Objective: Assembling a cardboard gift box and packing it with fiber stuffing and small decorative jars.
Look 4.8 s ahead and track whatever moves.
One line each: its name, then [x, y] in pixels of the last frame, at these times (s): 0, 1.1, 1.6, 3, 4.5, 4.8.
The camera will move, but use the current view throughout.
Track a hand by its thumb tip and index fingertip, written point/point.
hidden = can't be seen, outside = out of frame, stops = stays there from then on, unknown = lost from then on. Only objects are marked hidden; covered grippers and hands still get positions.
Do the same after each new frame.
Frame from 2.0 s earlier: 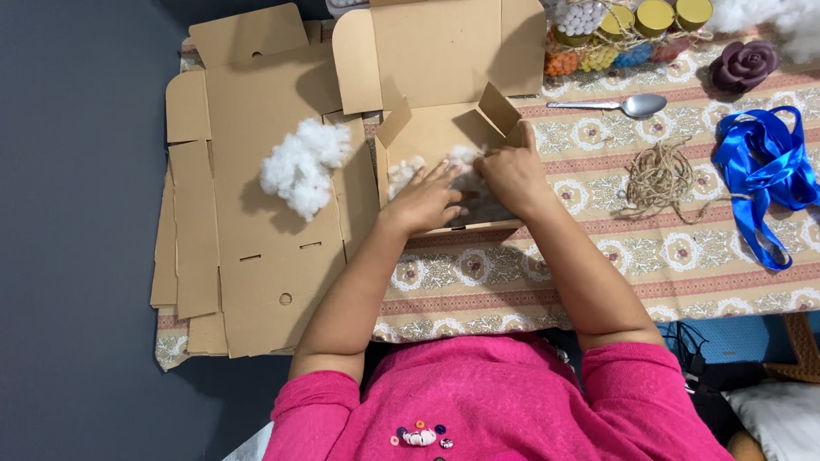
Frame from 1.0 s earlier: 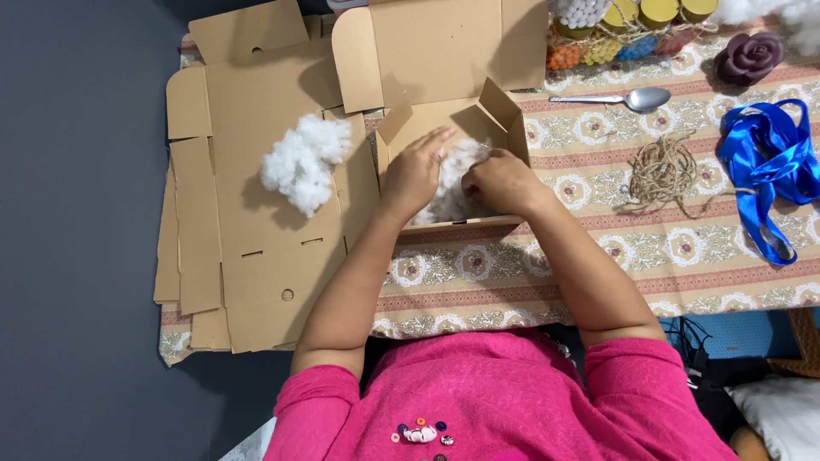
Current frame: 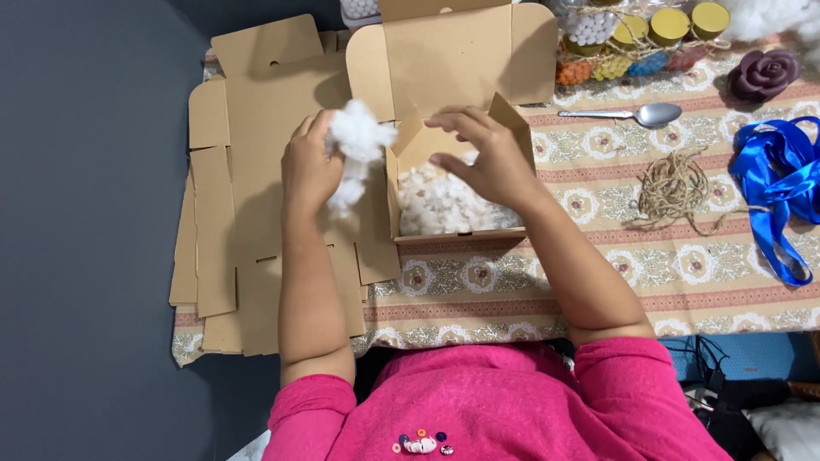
large clump of white fiber stuffing: [351, 151] [358, 186] [324, 177] stops
small tuft of white fiber stuffing: hidden [485, 103] [443, 129] [432, 125] [434, 135] [441, 126]
left hand: [339, 151]/[344, 125] [357, 152]/[360, 132] [442, 146]/[435, 104] [415, 119]/[415, 118] [408, 117]/[404, 133] [454, 145]/[429, 120]
right hand: [431, 161]/[429, 124] [478, 114]/[481, 101] [450, 140]/[445, 115] [460, 128]/[465, 127] [455, 151]/[453, 141] [455, 134]/[457, 130]

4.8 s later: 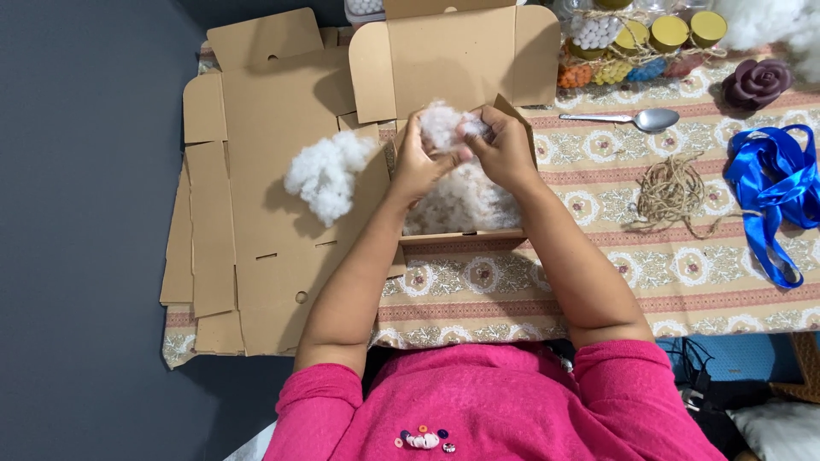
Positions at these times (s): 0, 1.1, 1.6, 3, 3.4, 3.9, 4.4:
left hand: [460, 145]/[434, 119] [435, 137]/[444, 120] [445, 135]/[442, 116] [441, 127]/[428, 110] [437, 129]/[422, 111] [454, 140]/[430, 108] [436, 127]/[422, 108]
right hand: [460, 134]/[462, 130] [462, 122]/[464, 121] [483, 113]/[482, 111] [448, 142]/[456, 131] [460, 131]/[464, 127] [450, 137]/[453, 131] [441, 143]/[450, 112]

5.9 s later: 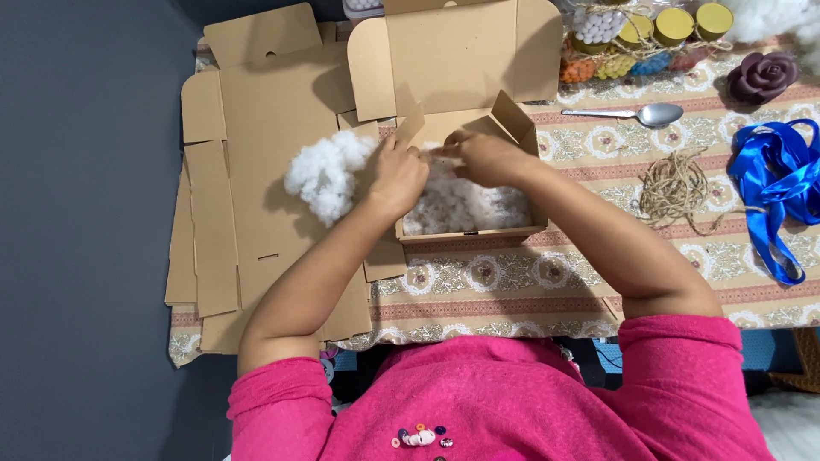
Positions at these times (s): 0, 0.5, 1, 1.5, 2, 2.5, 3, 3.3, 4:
left hand: [422, 164]/[423, 160] [430, 164]/[430, 164] [440, 217]/[433, 193] [455, 190]/[458, 148] [441, 185]/[444, 149] [416, 182]/[415, 184] [416, 179]/[415, 183] [421, 211]/[408, 206] [408, 186]/[417, 175]
right hand: [458, 171]/[441, 152] [467, 173]/[457, 163] [477, 192]/[454, 173] [507, 167]/[490, 160] [480, 187]/[467, 167] [459, 193]/[444, 186] [461, 192]/[441, 192] [448, 189]/[418, 187] [456, 159]/[427, 149]

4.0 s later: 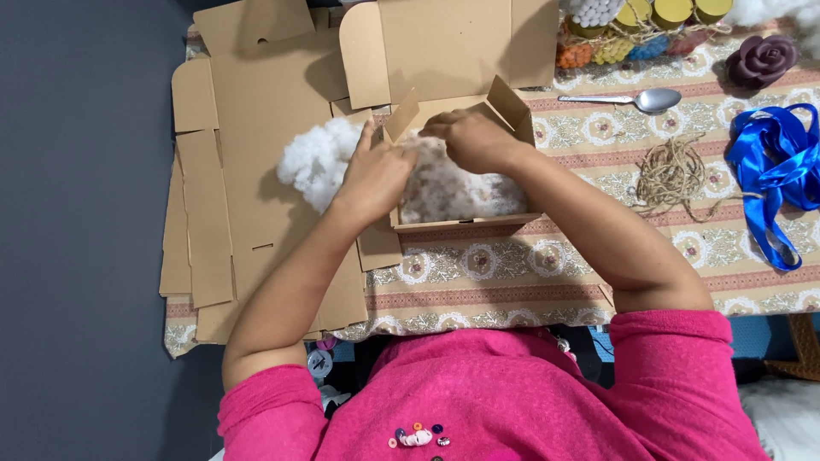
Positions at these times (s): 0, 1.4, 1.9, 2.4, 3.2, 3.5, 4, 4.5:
loose layer of white fiber stuffing: [456, 188] [456, 160] stops
gold-lidded jar of white beads: [597, 10] [597, 10] outside [558, 5] [421, 203] [418, 202] [417, 205] [410, 206]
left hand: [403, 172]/[411, 161] [395, 112]/[398, 88] [356, 109]/[361, 102] stops
right hand: [452, 144]/[422, 135] [505, 108]/[496, 95] outside [545, 27]/[566, 2] [404, 173]/[406, 177] [402, 175]/[403, 171] [413, 192]/[397, 180] [413, 197]/[395, 194]

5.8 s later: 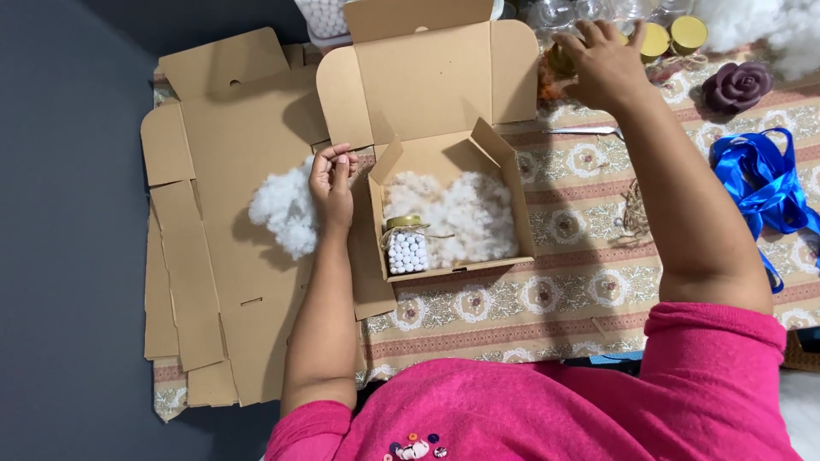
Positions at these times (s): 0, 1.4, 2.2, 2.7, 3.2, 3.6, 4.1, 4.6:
gold-lidded jar of orange beads: [552, 74] [451, 235] stops
gold-lidded jar of yellow beads: [588, 80] [588, 80] [588, 80] [588, 80] [589, 67] [569, 86] [515, 198] [499, 231]
left hand: [342, 156]/[348, 149] [384, 170]/[372, 140] [382, 170]/[371, 145] [359, 161]/[356, 147] [344, 157]/[342, 144] [347, 157]/[342, 144] [353, 157]/[340, 138] [352, 156]/[336, 136]
right hand: [554, 90]/[551, 31] [451, 222]/[438, 201] [450, 231]/[446, 206] [501, 148]/[493, 126] [598, 84]/[601, 26] [573, 100]/[583, 45] [535, 200]/[513, 147] [499, 235]/[488, 194]

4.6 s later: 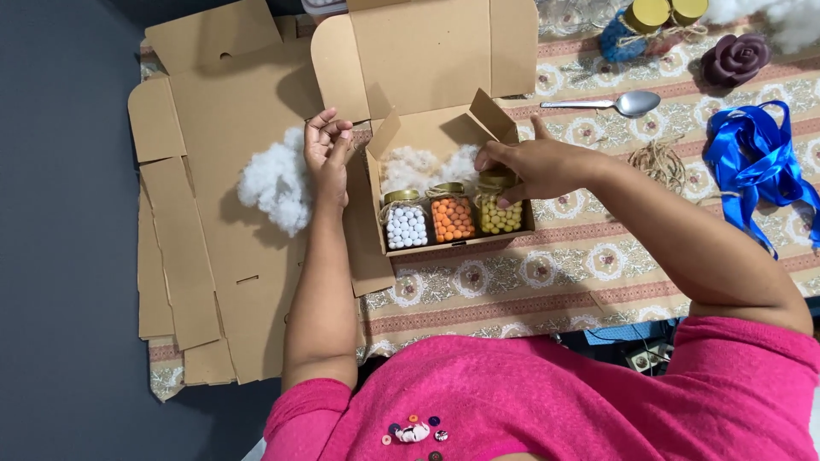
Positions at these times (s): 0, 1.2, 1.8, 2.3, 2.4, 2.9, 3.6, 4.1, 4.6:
large clump of white fiber stuffing: [277, 183] [277, 183] [277, 183] [277, 183] [277, 183] [277, 183] [269, 174] [357, 180] [292, 160]
gold-lidded jar of yellow beads: [498, 205] [497, 209] [497, 211] [499, 210] [499, 212] [503, 222] stops
left hand: [346, 133]/[330, 112] [347, 134]/[332, 114] [346, 133]/[330, 113] [345, 136]/[331, 116] [345, 136]/[331, 117] [341, 138]/[331, 122] [317, 164]/[316, 135] [415, 177]/[401, 124] [366, 151]/[367, 130]
right hand: [498, 211]/[487, 170] [504, 235]/[482, 184] [503, 230]/[485, 185] [502, 232]/[483, 186] [501, 232]/[482, 185] [490, 193]/[482, 159] [454, 183]/[443, 154] [413, 198]/[400, 169] [464, 143]/[461, 142]

